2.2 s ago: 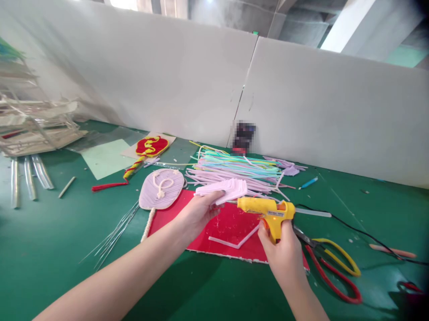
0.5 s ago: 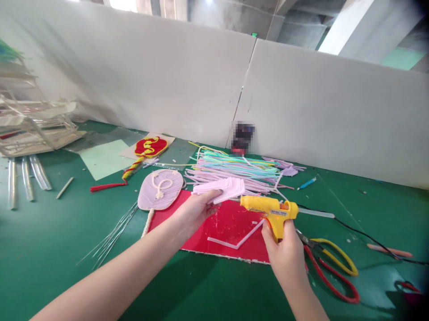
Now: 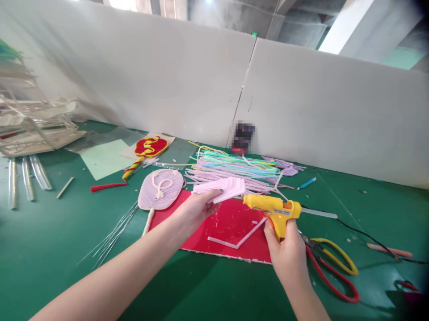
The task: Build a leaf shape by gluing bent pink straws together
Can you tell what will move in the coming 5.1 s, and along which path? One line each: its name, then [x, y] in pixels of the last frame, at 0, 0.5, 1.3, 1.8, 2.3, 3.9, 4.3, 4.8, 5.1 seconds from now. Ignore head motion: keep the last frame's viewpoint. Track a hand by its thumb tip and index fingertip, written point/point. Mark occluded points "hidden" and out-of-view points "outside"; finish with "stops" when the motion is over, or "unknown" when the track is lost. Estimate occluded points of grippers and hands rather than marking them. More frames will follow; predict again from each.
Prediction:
yellow hot glue gun: [278, 210] [284, 209] [282, 208] [284, 208] [281, 208] [283, 209] stops
right hand: [267, 222]/[274, 213] [271, 220]/[279, 214] [270, 221]/[277, 216] [272, 221]/[280, 214] [271, 221]/[276, 216] [272, 221]/[280, 212] [275, 221]/[283, 212] [264, 220]/[281, 218] [262, 221]/[280, 219]

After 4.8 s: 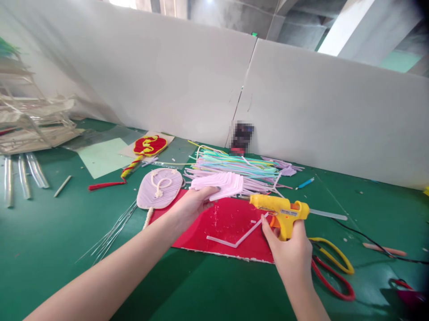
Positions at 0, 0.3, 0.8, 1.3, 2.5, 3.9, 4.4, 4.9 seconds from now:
pink leaf shape of glued straws: [219, 185] [221, 185] [221, 186] [218, 183] [212, 162] [215, 195] [218, 198] [220, 199]
bent pink straw: [242, 239] [242, 239] [242, 239] [242, 239] [251, 244] [247, 223] stops
left hand: [221, 189]/[220, 186] [222, 190]/[222, 188] [223, 191]/[222, 187] [221, 187]/[219, 186] [205, 169]/[210, 161] [217, 211]/[213, 200] [222, 218]/[216, 205] [221, 219]/[217, 207]
right hand: [262, 219]/[280, 217] [260, 220]/[279, 219] [272, 220]/[281, 210] [266, 215]/[279, 215] [253, 236]/[254, 245] [247, 220]/[243, 218] [247, 219]/[244, 216] [249, 219]/[246, 215]

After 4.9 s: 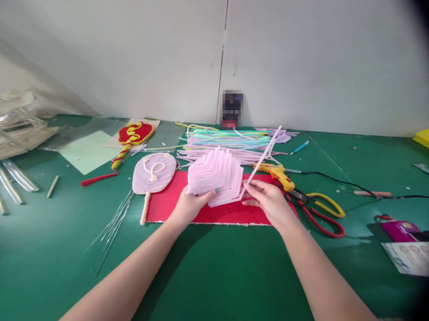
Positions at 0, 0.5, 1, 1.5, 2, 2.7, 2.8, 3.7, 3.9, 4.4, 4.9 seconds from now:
pink leaf shape of glued straws: [216, 175] [216, 174] [216, 174] [217, 175] [217, 179] [215, 189] stops
left hand: [218, 190]/[213, 181] [219, 190]/[214, 180] [218, 190]/[214, 181] [218, 191]/[215, 180] [220, 194]/[217, 185] [201, 197]/[183, 204] [197, 192]/[187, 196] [214, 212]/[217, 212] [215, 211]/[218, 211] [212, 209]/[217, 208] [215, 212]/[220, 209]
right hand: [245, 185]/[242, 183] [244, 187]/[241, 185] [245, 187]/[241, 186] [244, 187]/[243, 186] [241, 187]/[242, 187] [244, 187]/[248, 188] [244, 190]/[244, 192] [236, 205]/[233, 205] [235, 205]/[233, 206] [241, 202]/[237, 200] [242, 200]/[237, 198]

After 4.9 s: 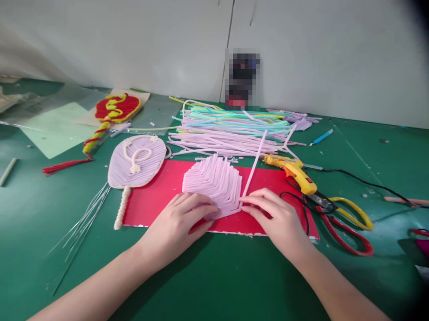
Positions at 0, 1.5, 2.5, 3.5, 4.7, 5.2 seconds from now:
yellow hot glue gun: [293, 170] [353, 138] [242, 178] [248, 181] [264, 195] [243, 179]
bent pink straw: [243, 196] [288, 171] stops
left hand: [211, 219]/[218, 214] [212, 214]/[225, 204] [265, 203]/[255, 215] [268, 203]/[251, 217] [274, 214]/[261, 222] [259, 195]/[247, 222]
right hand: [247, 206]/[241, 202] [356, 167]/[352, 158] [298, 195]/[290, 185] [293, 204]/[283, 185] [281, 224]/[290, 206] [281, 196]/[280, 193]

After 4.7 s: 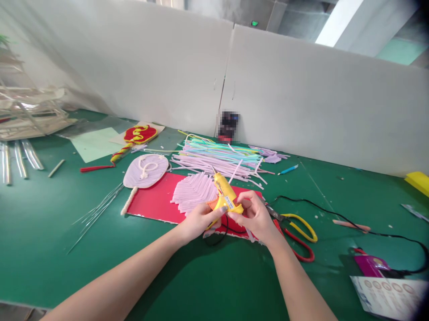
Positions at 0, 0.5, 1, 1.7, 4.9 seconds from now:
yellow hot glue gun: [225, 198] [213, 186] [214, 187] [210, 185] [279, 161]
left hand: [226, 207]/[223, 218] [218, 194]/[212, 215] [220, 196]/[213, 218] [215, 195]/[217, 204] unknown
right hand: [231, 215]/[239, 205] [236, 200]/[238, 200] [241, 198]/[237, 204] [244, 195]/[236, 205] [272, 170]/[267, 175]

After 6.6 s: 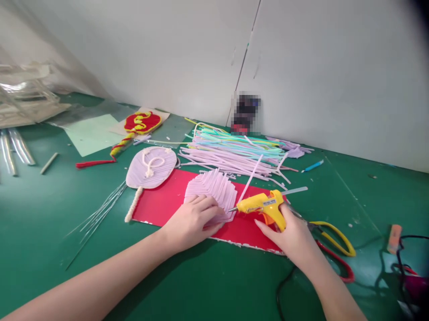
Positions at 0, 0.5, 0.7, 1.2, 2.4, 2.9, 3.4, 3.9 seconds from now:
left hand: [221, 222]/[225, 217] [219, 219]/[223, 215] [216, 222]/[220, 215] [214, 213]/[214, 212] [212, 210]/[216, 208] stops

